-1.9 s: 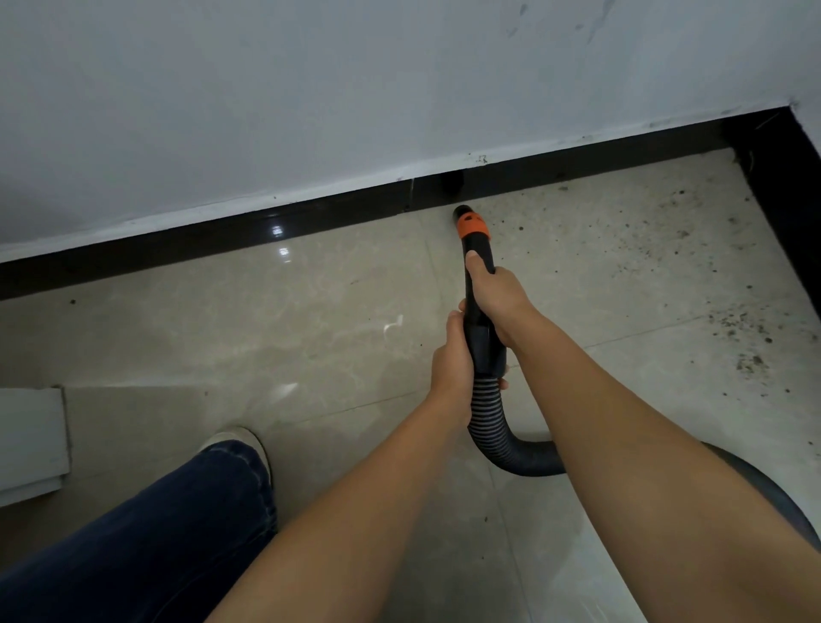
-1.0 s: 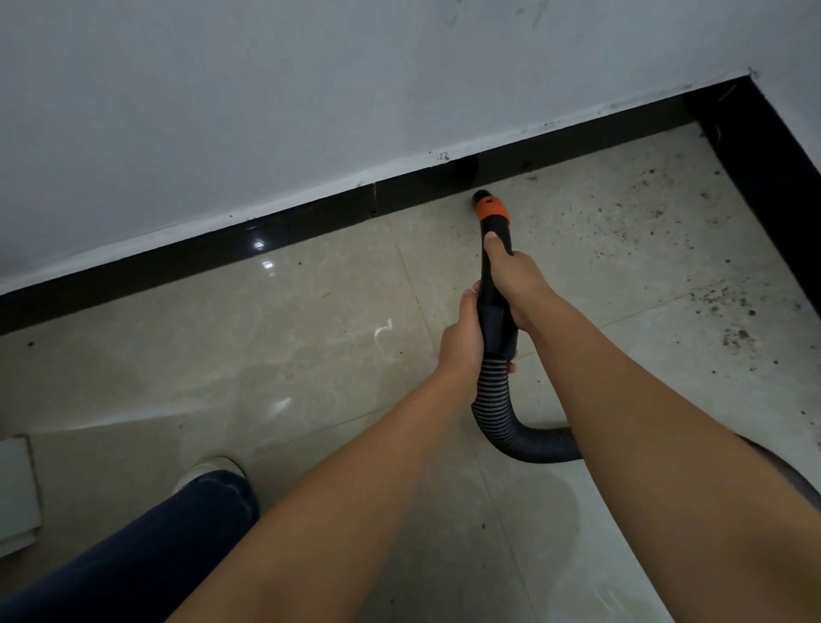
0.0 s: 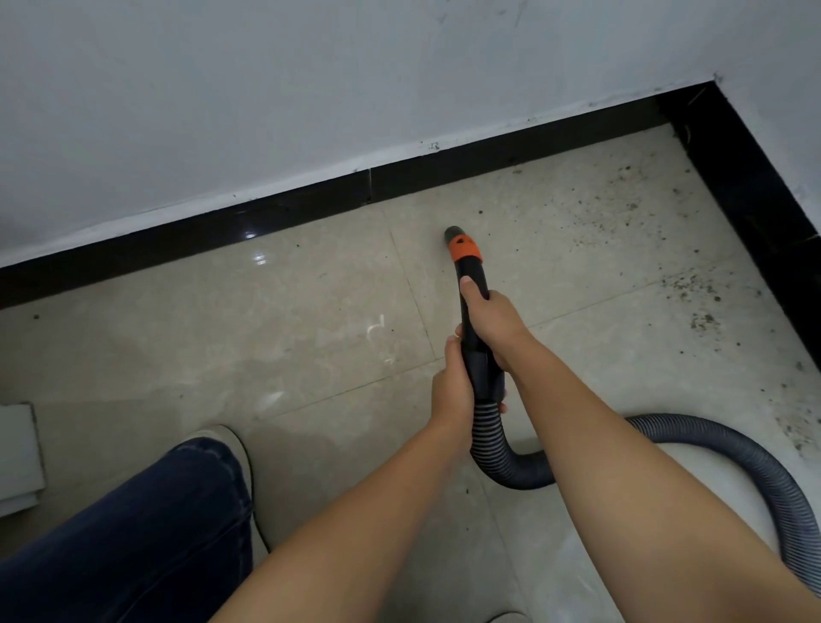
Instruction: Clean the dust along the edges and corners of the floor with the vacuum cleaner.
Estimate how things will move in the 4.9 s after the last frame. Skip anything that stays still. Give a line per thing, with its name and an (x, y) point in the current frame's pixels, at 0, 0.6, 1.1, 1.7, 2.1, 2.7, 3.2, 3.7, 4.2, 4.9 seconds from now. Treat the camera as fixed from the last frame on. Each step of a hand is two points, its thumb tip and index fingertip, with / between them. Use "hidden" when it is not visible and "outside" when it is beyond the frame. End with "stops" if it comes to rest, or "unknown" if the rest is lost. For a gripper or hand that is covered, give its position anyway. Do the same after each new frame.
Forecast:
black vacuum hose with orange-collared nozzle: (482, 366) (505, 412) (486, 378) (440, 394) (392, 371) (492, 383) (509, 383) (506, 350) (509, 335) (523, 287)
left hand: (457, 336)/(499, 366) (474, 380)/(522, 411) (455, 347)/(499, 373) (402, 375)/(449, 377) (355, 353)/(400, 354) (468, 348)/(506, 379) (489, 345)/(522, 383) (485, 317)/(518, 353) (488, 300)/(519, 334) (510, 249)/(531, 286)
right hand: (465, 277)/(464, 307) (475, 319)/(473, 349) (459, 290)/(456, 319) (369, 321)/(383, 347) (326, 297)/(338, 322) (480, 290)/(473, 316) (507, 290)/(496, 316) (506, 263)/(496, 288) (508, 247)/(496, 274) (533, 204)/(519, 231)

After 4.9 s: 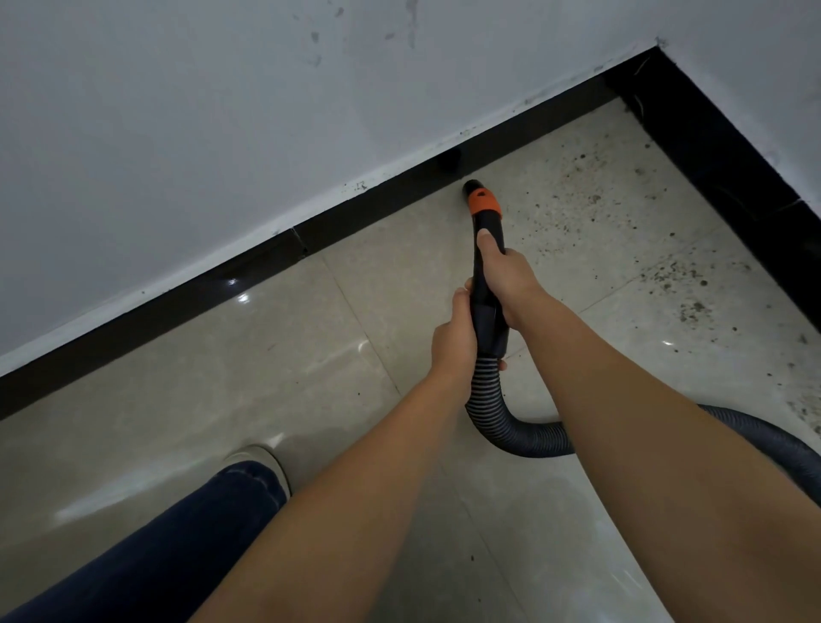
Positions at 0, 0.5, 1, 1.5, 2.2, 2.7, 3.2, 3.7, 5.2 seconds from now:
black vacuum hose with orange-collared nozzle: (489, 326) (478, 358) (521, 415) (517, 423) (507, 396) (518, 359) (525, 370) (501, 348) (566, 321)
left hand: (465, 290)/(497, 322) (445, 327)/(491, 350) (496, 371)/(532, 408) (496, 379)/(531, 410) (501, 349)/(522, 397) (511, 314)/(527, 368) (516, 321)/(535, 377) (485, 303)/(513, 338) (567, 274)/(578, 326)
right hand: (481, 233)/(473, 261) (437, 265)/(439, 296) (517, 310)/(508, 338) (524, 319)/(513, 343) (540, 296)/(523, 324) (555, 266)/(534, 291) (558, 269)/(540, 294) (511, 243)/(501, 271) (611, 236)/(586, 262)

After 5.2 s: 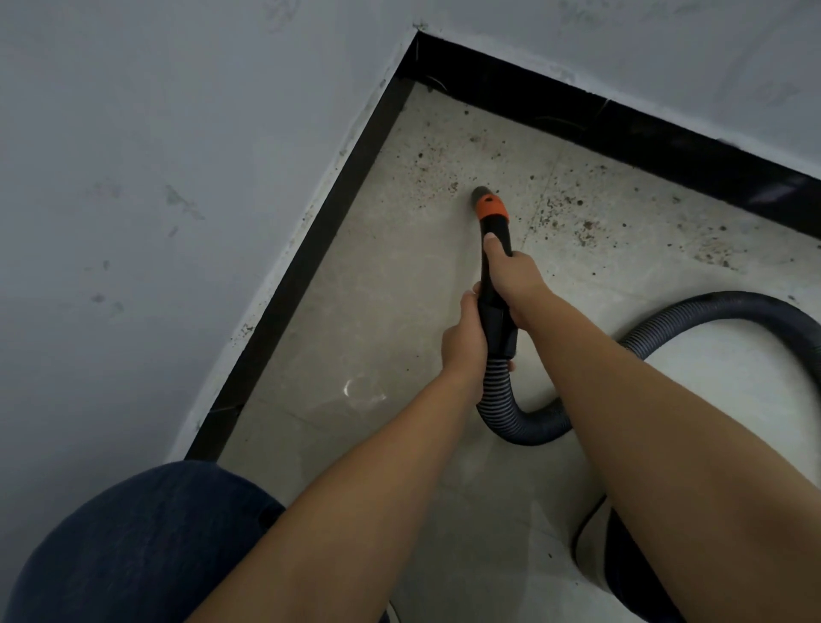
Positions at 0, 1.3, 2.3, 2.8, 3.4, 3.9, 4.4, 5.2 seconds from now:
black vacuum hose with orange-collared nozzle: (498, 329) (465, 309) (486, 270) (483, 243) (508, 257) (489, 294) (526, 285) (455, 253)
left hand: (473, 291)/(510, 325) (437, 277)/(478, 301) (457, 244)/(492, 259) (447, 223)/(487, 238) (468, 239)/(518, 250) (443, 281)/(496, 287) (477, 275)/(535, 278) (437, 221)/(451, 243)
right hand: (487, 235)/(481, 266) (434, 218)/(435, 247) (448, 191)/(451, 221) (431, 174)/(437, 208) (435, 197)/(443, 234) (405, 244)/(417, 273) (435, 240)/(450, 272) (417, 171)/(423, 195)

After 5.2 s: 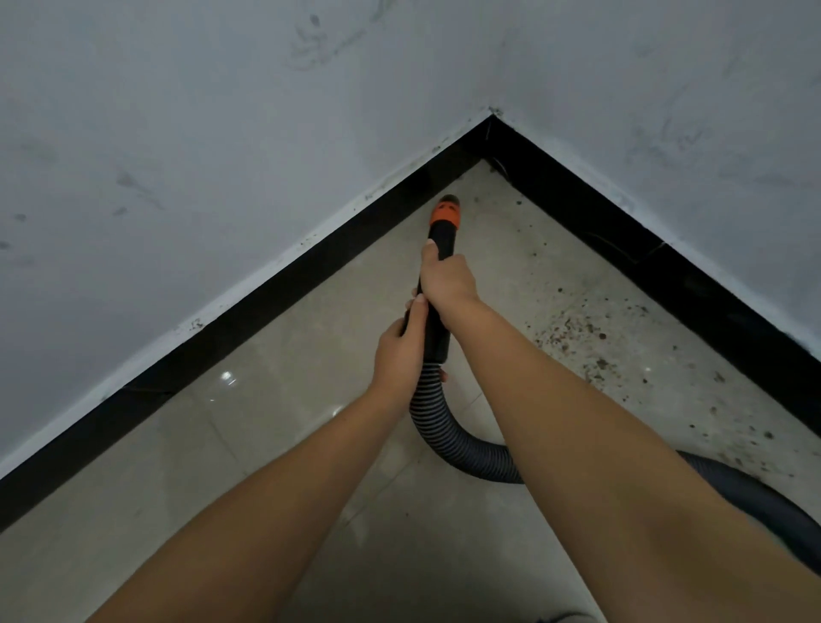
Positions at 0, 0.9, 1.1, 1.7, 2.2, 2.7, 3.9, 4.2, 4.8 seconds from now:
black vacuum hose with orange-collared nozzle: (435, 334) (439, 270) (451, 262) (433, 305) (449, 289) (410, 331) (421, 315) (412, 328) (404, 378)
left hand: (420, 296)/(436, 323) (428, 242)/(454, 272) (441, 233)/(466, 264) (431, 274)/(453, 312) (446, 256)/(468, 295) (414, 300)/(433, 344) (413, 282)/(435, 314) (410, 295)/(428, 331) (404, 337)/(417, 389)
right hand: (427, 240)/(433, 265) (434, 197)/(436, 215) (444, 191)/(445, 209) (448, 228)/(455, 246) (463, 215)/(460, 233) (435, 252)/(440, 271) (427, 235)/(424, 254) (434, 248)/(430, 266) (444, 300)/(435, 321)

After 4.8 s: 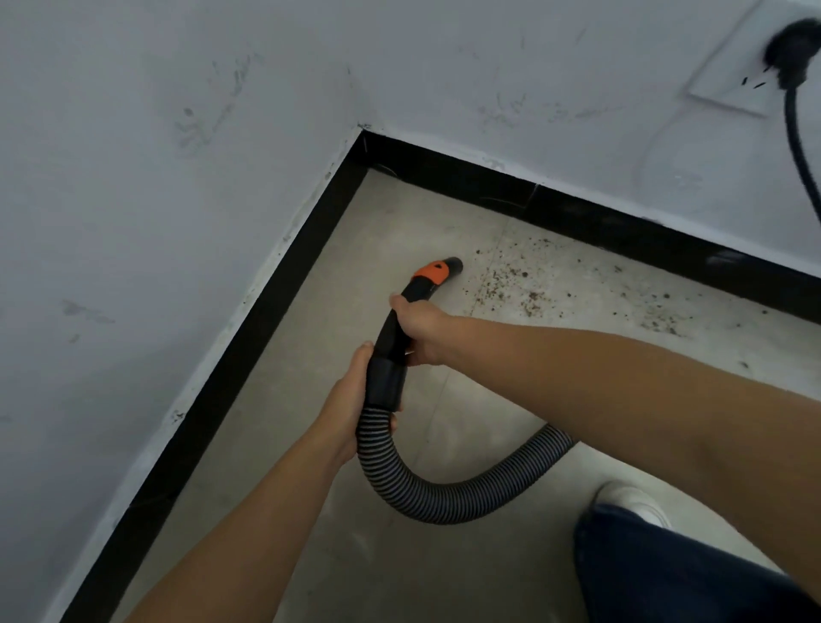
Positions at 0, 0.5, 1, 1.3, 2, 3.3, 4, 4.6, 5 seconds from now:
black vacuum hose with orange-collared nozzle: (386, 376) (394, 456) (372, 515) (328, 537) (384, 509) (485, 493) (527, 472) (450, 441) (505, 451)
left hand: (372, 342)/(401, 380) (380, 413)/(406, 447) (358, 465)/(385, 493) (316, 487)/(339, 514) (381, 458)/(393, 494) (462, 454)/(503, 498) (503, 451)/(535, 514) (431, 418)/(472, 460) (488, 426)/(516, 478)
right hand: (391, 298)/(390, 319) (400, 359)/(396, 376) (382, 400)/(375, 419) (360, 422)/(353, 436) (423, 405)/(411, 422) (500, 382)/(480, 410) (562, 374)/(534, 400) (467, 338)/(451, 366) (540, 358)/(514, 379)

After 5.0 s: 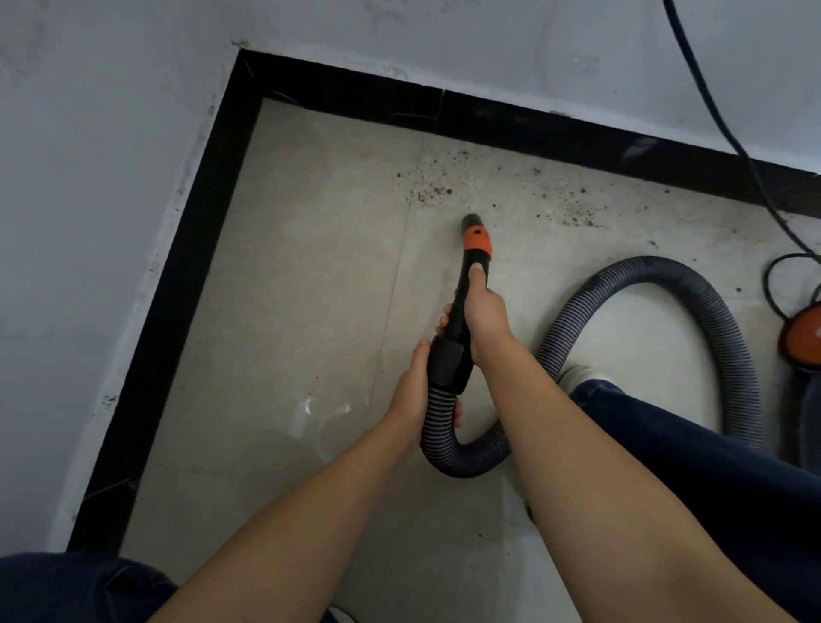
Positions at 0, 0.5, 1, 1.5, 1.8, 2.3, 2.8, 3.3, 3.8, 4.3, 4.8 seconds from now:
black vacuum hose with orange-collared nozzle: (450, 361) (432, 353) (416, 341) (439, 331) (396, 325) (430, 317) (390, 307) (423, 295) (373, 289) (394, 269) (373, 262)
left hand: (431, 341)/(463, 381) (411, 335)/(451, 371) (396, 323)/(433, 357) (421, 313)/(457, 347) (376, 308)/(418, 335) (413, 297)/(446, 332) (371, 285)/(408, 315) (412, 267)/(434, 305) (358, 262)/(387, 302) (382, 239)/(406, 283) (361, 234)/(392, 274)
right hand: (470, 268)/(450, 294) (442, 258)/(429, 285) (425, 248)/(411, 274) (451, 238)/(435, 265) (399, 229)/(387, 258) (447, 228)/(431, 255) (387, 211)/(376, 243) (438, 208)/(420, 235) (371, 194)/(357, 228) (399, 177)/(385, 209) (388, 171)/(373, 200)

